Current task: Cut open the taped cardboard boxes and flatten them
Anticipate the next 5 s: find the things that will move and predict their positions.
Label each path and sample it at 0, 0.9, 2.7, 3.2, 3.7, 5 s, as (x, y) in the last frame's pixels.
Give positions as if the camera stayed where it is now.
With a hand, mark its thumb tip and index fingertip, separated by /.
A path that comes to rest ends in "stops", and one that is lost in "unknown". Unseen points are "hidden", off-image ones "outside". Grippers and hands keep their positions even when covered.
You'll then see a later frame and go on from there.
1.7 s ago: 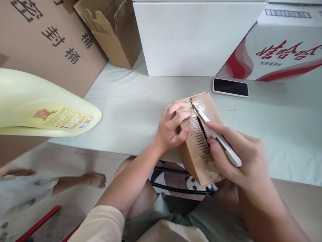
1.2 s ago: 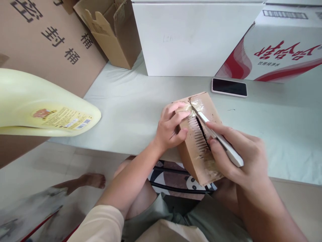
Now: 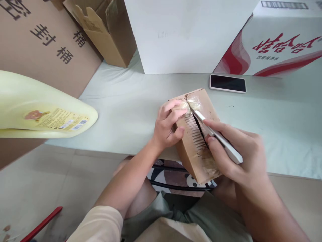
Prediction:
small brown cardboard box with torn top: (198, 137) (202, 136) (186, 113) (194, 106) (197, 102) (186, 116)

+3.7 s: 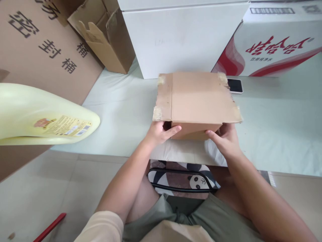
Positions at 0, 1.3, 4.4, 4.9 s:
small brown cardboard box with torn top: (195, 104) (186, 118) outside outside
left hand: (182, 126)/(179, 118) (152, 106)/(154, 113) (168, 110)/(174, 110) (170, 112)/(176, 113)
right hand: (203, 130)/(210, 115) (230, 119)/(222, 122) (314, 77)/(312, 75) unknown

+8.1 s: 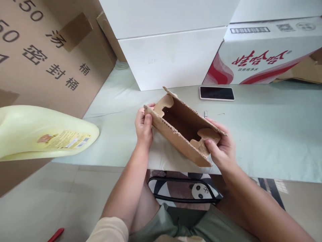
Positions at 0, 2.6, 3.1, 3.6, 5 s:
white utility knife: (206, 115) (206, 115) (207, 126) (222, 110) (186, 136)
small brown cardboard box with clear tape: (184, 129) (174, 135) (182, 136) (188, 138) (183, 139)
right hand: (203, 140)/(206, 125) (192, 152)/(186, 138) (204, 134)/(206, 126) (215, 136)/(212, 120) (192, 144)/(181, 133)

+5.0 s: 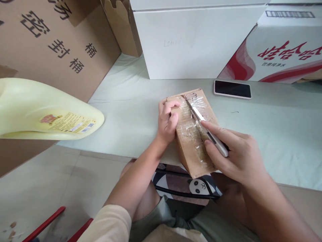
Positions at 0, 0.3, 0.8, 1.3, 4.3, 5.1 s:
white utility knife: (208, 129) (212, 133) (217, 140) (232, 150) hidden hidden
right hand: (209, 139)/(196, 126) (213, 141)/(199, 129) (216, 146)/(203, 136) (225, 147)/(216, 147) unknown

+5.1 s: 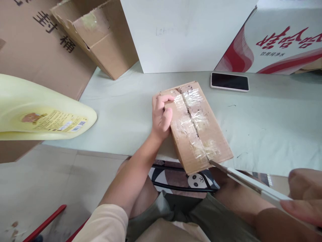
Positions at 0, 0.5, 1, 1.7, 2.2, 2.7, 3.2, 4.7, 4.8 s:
small brown cardboard box with clear tape: (196, 128) (197, 128) (196, 128) (197, 127) (195, 127) (223, 101) (210, 96) (204, 91) (204, 91)
left hand: (169, 110)/(173, 102) (170, 110)/(173, 101) (169, 110)/(173, 101) (174, 116)/(170, 92) (172, 114)/(168, 92) (210, 141)/(195, 104) (201, 129)/(188, 106) (167, 104)/(170, 109) (167, 104)/(170, 109)

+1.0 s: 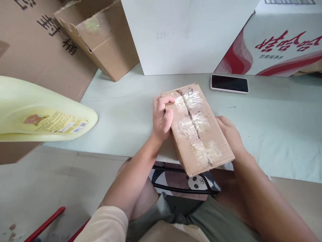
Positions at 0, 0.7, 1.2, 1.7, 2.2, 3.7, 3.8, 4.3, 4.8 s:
small brown cardboard box with clear tape: (197, 129) (198, 128) (197, 128) (224, 103) (211, 98) (204, 93) (204, 93) (206, 95) (200, 95)
left hand: (170, 112)/(174, 103) (175, 117)/(172, 94) (173, 115)/(169, 94) (211, 143)/(197, 106) (202, 130)/(189, 108) (168, 106)/(171, 111) (168, 105)/(171, 110) (168, 112)/(163, 103) (167, 105)/(167, 112)
right hand: (206, 131)/(203, 123) (208, 173)/(210, 133) (206, 162)/(211, 131) (244, 125)/(244, 108) (223, 134)/(235, 108) (208, 124)/(212, 118) (209, 123)/(214, 118) (226, 119)/(229, 114) (231, 116)/(225, 110)

